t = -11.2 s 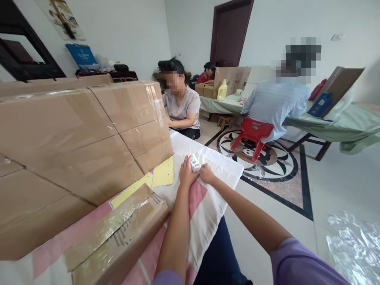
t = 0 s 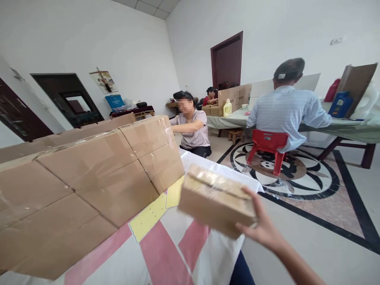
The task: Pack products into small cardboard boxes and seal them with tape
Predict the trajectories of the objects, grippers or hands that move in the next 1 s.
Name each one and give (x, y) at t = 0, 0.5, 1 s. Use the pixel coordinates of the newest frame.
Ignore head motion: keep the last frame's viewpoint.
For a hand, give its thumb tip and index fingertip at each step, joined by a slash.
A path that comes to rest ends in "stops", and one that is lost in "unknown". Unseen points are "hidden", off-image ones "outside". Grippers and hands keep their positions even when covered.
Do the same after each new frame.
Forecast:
small cardboard box: (216, 201) (212, 162) (159, 166)
right hand: (238, 220)/(242, 188) (217, 173)/(225, 158) (121, 248)/(115, 233)

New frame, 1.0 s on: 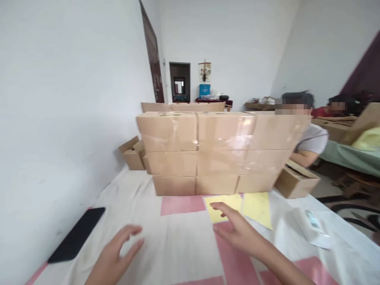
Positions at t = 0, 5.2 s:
left hand: (141, 243)/(141, 234) (216, 277)/(204, 228)
right hand: (219, 229)/(213, 209) outside/(279, 262)

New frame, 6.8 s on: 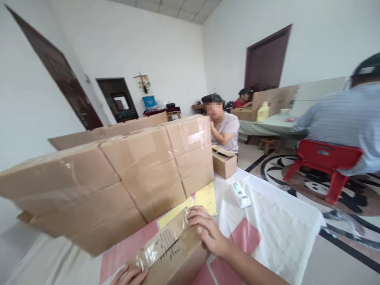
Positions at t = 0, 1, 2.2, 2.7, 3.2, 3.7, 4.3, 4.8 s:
small cardboard box: (171, 253) (189, 243) hidden (191, 235) stops
right hand: (198, 230)/(187, 229) (207, 233)/(199, 219) unknown

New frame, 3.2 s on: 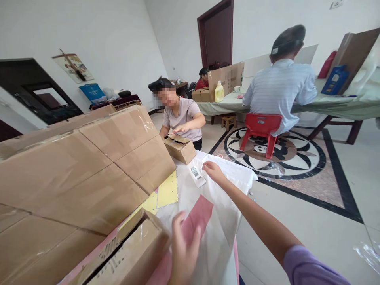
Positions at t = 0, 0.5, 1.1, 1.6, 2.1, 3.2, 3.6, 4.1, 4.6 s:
left hand: (190, 217)/(180, 210) (202, 182)/(188, 172) (203, 180)/(187, 170) (203, 181)/(189, 170) (204, 183)/(192, 170) (202, 186)/(196, 171) (201, 185)/(196, 172) (202, 185)/(195, 171) (197, 186)/(192, 172)
right hand: (206, 168)/(203, 167) (200, 176)/(199, 172) (196, 176)/(200, 173) (203, 180)/(202, 177) (201, 180)/(203, 177) (204, 181)/(204, 186) (200, 183)/(201, 186) (200, 185)/(202, 187) (199, 191)/(201, 195)

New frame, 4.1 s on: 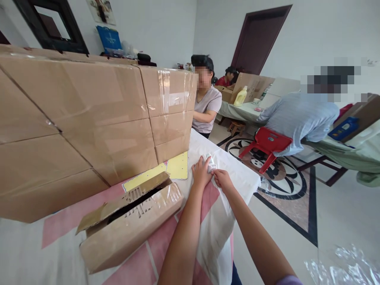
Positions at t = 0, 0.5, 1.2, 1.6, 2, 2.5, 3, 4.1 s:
small cardboard box: (131, 223) (131, 223) (131, 223) (125, 237) (128, 223) (125, 223) (126, 222) (120, 222)
left hand: (212, 172)/(210, 158) (211, 171)/(210, 157) (198, 219)/(206, 218) (80, 217)/(91, 222) (104, 214)/(108, 225) (118, 206)/(117, 218) (126, 199)/(125, 213) (140, 194)/(141, 199)
right hand: (212, 171)/(213, 174) (216, 175)/(215, 180) (203, 207)/(194, 198) (145, 261)/(142, 211) (157, 214)/(142, 198) (152, 214)/(135, 199) (152, 214)/(138, 199) (152, 214)/(144, 187)

